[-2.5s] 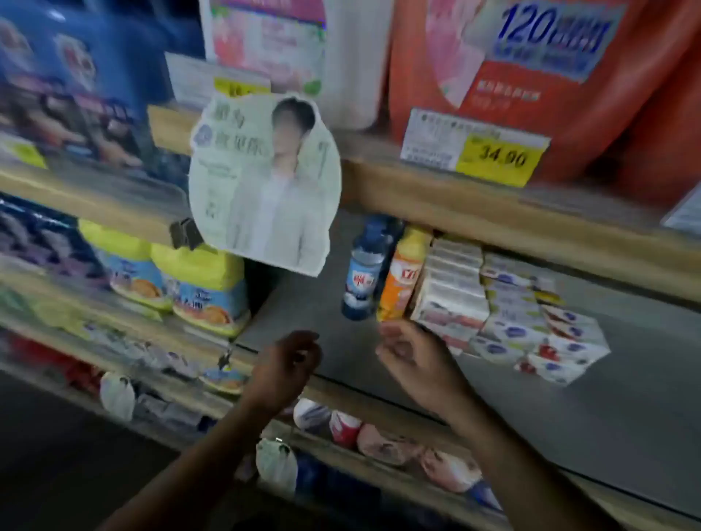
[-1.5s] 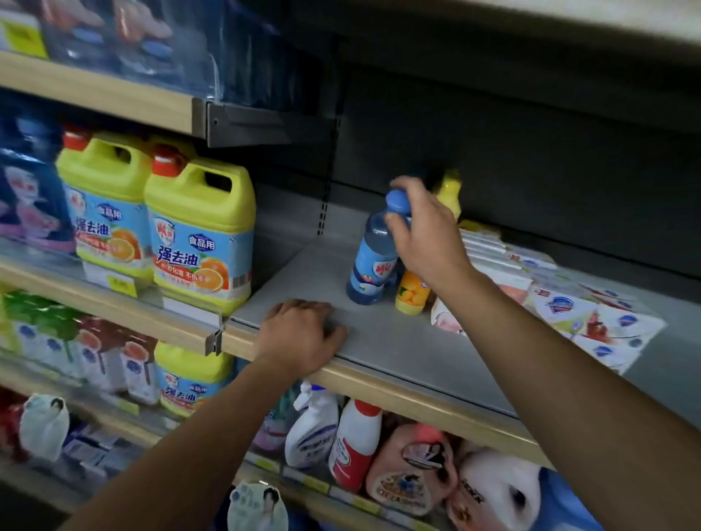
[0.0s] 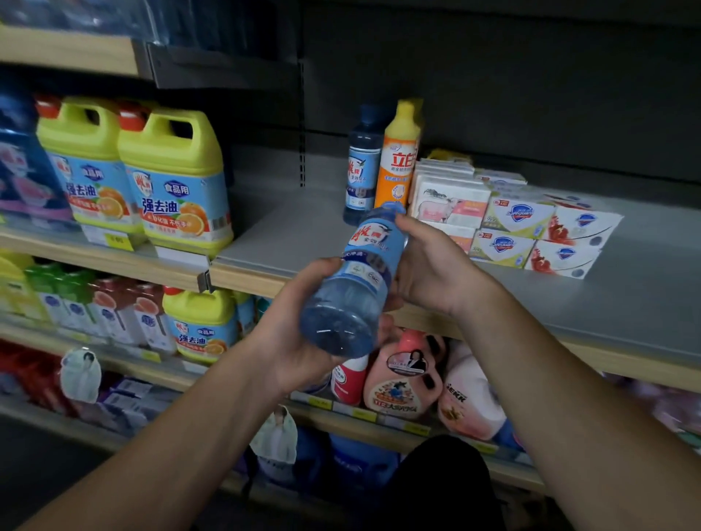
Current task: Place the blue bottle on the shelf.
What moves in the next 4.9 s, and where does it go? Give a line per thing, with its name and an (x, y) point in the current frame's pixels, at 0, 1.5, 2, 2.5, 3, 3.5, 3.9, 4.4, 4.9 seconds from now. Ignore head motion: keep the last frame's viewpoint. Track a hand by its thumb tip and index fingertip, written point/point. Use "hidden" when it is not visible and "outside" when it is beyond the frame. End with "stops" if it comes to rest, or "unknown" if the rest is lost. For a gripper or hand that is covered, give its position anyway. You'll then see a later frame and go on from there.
blue dish soap bottle: (360, 276) (358, 278) (339, 205) (298, 183) (302, 166) (314, 153) (324, 148) stops
left hand: (351, 265)/(391, 290) (338, 264)/(393, 288) (359, 251)/(338, 228) (313, 216)/(293, 190) (314, 195)/(297, 182) (322, 187)/(307, 175) (331, 180)/(316, 170) (330, 181)/(315, 172) (365, 188)/(362, 178)
right hand: (383, 219)/(365, 225) (379, 213)/(370, 224) (331, 176)/(337, 134) (350, 262)/(359, 243) (336, 256)/(341, 239) (322, 253)/(326, 232) stops

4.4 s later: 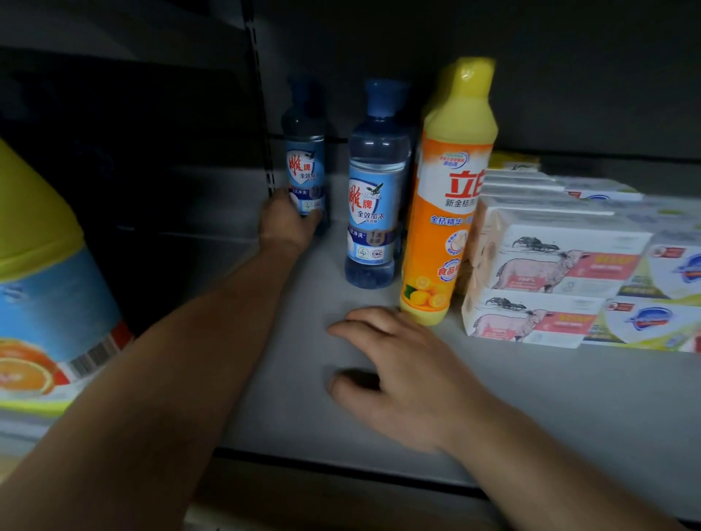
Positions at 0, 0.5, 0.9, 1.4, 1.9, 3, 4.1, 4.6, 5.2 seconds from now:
blue dish soap bottle: (377, 187) (378, 191) (300, 221) (348, 418) outside hidden (420, 352) (355, 285) (297, 191)
left hand: (316, 211)/(292, 199) (380, 228)/(371, 209) (308, 270)/(302, 246) (358, 455)/(360, 415) unknown
right hand: (328, 376)/(325, 317) (327, 373)/(326, 320) (330, 375)/(333, 335) (325, 243)/(320, 197) (421, 335)/(388, 375) (557, 304)/(464, 258) (357, 287)/(452, 127) (321, 362)/(374, 260) (291, 245)/(317, 221)

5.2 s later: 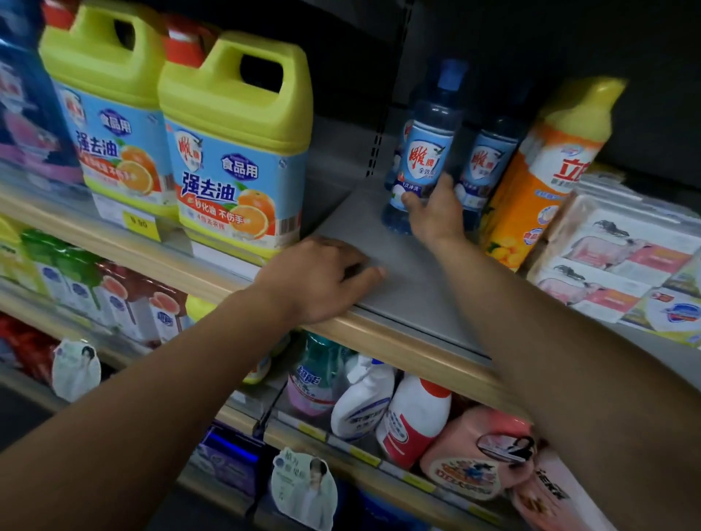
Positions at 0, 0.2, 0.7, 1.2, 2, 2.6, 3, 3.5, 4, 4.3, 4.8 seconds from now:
blue dish soap bottle: (425, 151) (419, 142) (412, 135) (417, 136) (441, 143) stops
blue dish soap bottle: (486, 162) (486, 162) (486, 162) (486, 162) (486, 162) (486, 162) (480, 160) (460, 179) (497, 219) (566, 266) (582, 391)
left hand: (386, 267)/(366, 266) (386, 272)/(373, 257) (391, 274)/(378, 251) (390, 274)/(377, 252) (415, 264)/(403, 239) (486, 199)/(463, 170) (476, 197)/(463, 183) (446, 239)/(433, 217) (487, 306)/(466, 262) (538, 352)/(497, 299) (698, 401)/(622, 413)
right hand: (404, 193)/(426, 180) (402, 181)/(423, 170) (399, 171)/(418, 162) (401, 172)/(418, 164) (528, 327)/(531, 310) (540, 324)/(532, 305) (534, 324)/(530, 300) (531, 321)/(533, 300) (529, 319)/(536, 296) (656, 209)/(617, 172) (563, 261)/(529, 296)

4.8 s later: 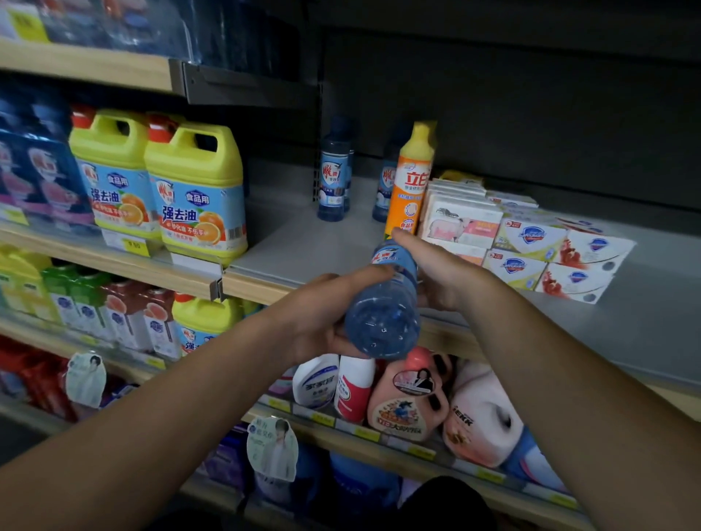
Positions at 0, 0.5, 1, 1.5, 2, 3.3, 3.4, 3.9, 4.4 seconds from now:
blue dish soap bottle: (387, 296) (384, 266) (368, 254) (378, 264) (370, 235) (319, 176) stops
left hand: (397, 273)/(397, 299) (387, 294)/(384, 289) (345, 259)/(402, 286) (377, 273)/(385, 288) (387, 268)/(369, 260) (327, 205)/(311, 194) (326, 202)/(312, 190) (328, 203)/(315, 189) (325, 194)/(311, 185)
right hand: (387, 231)/(381, 257) (393, 214)/(390, 218) (409, 192)/(377, 209) (383, 195)/(378, 208) (383, 185)/(382, 179) (366, 277)/(374, 264) (366, 277)/(373, 265) (367, 277)/(373, 262) (416, 177)/(433, 165)

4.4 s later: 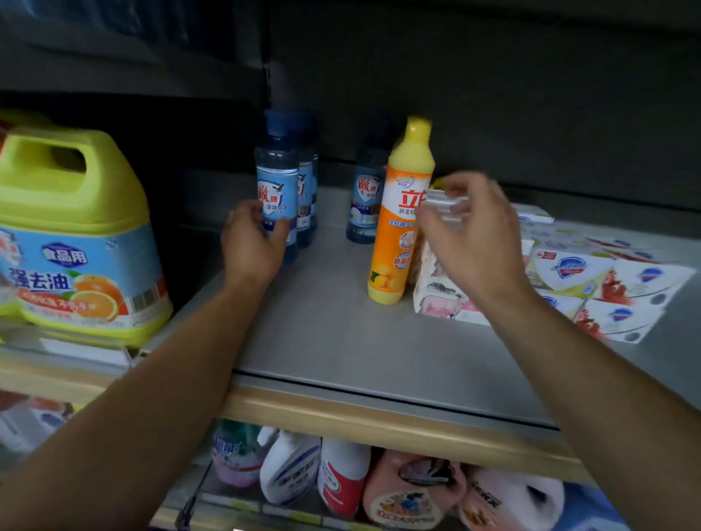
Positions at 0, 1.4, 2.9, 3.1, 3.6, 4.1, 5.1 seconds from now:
blue dish soap bottle: (368, 186) (358, 192) (398, 394) (393, 383) (431, 361) (439, 412) (349, 294)
left hand: (284, 219)/(264, 207) (363, 198)/(350, 187) (425, 361)/(438, 396) (394, 374)/(448, 421) (430, 409)/(390, 380) (417, 409)/(470, 438) (361, 353)/(313, 305)
right hand: (421, 200)/(440, 181) (415, 139)/(418, 114) (370, 268)/(369, 287) (403, 254)/(375, 263) (402, 254)/(406, 257) (419, 248)/(408, 273) (298, 216)/(367, 171)

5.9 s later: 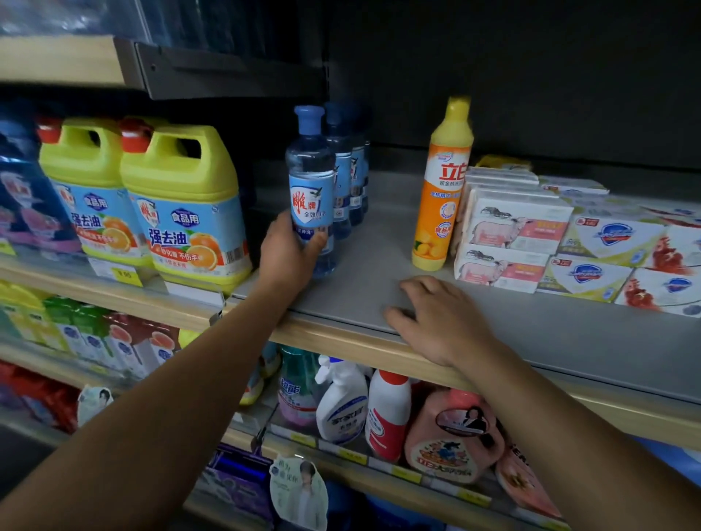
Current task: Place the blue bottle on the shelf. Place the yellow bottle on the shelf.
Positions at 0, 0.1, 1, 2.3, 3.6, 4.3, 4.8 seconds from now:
blue dish soap bottle: (312, 194) (315, 190) (321, 181) stops
yellow bottle with orange label: (442, 186) (442, 186) (442, 186) (397, 217) (410, 272) (414, 295) (425, 324)
left hand: (322, 231)/(301, 214) (326, 227)/(306, 210) (329, 235)/(307, 223) (348, 271)/(344, 261) (399, 294)/(460, 323) (403, 299)/(492, 346) (449, 312)/(475, 341)
right hand: (387, 303)/(399, 280) (388, 304)/(398, 280) (388, 304)/(397, 278) (393, 148)/(415, 134) (460, 163)/(421, 196) (449, 189)/(417, 211) (422, 232)/(426, 257)

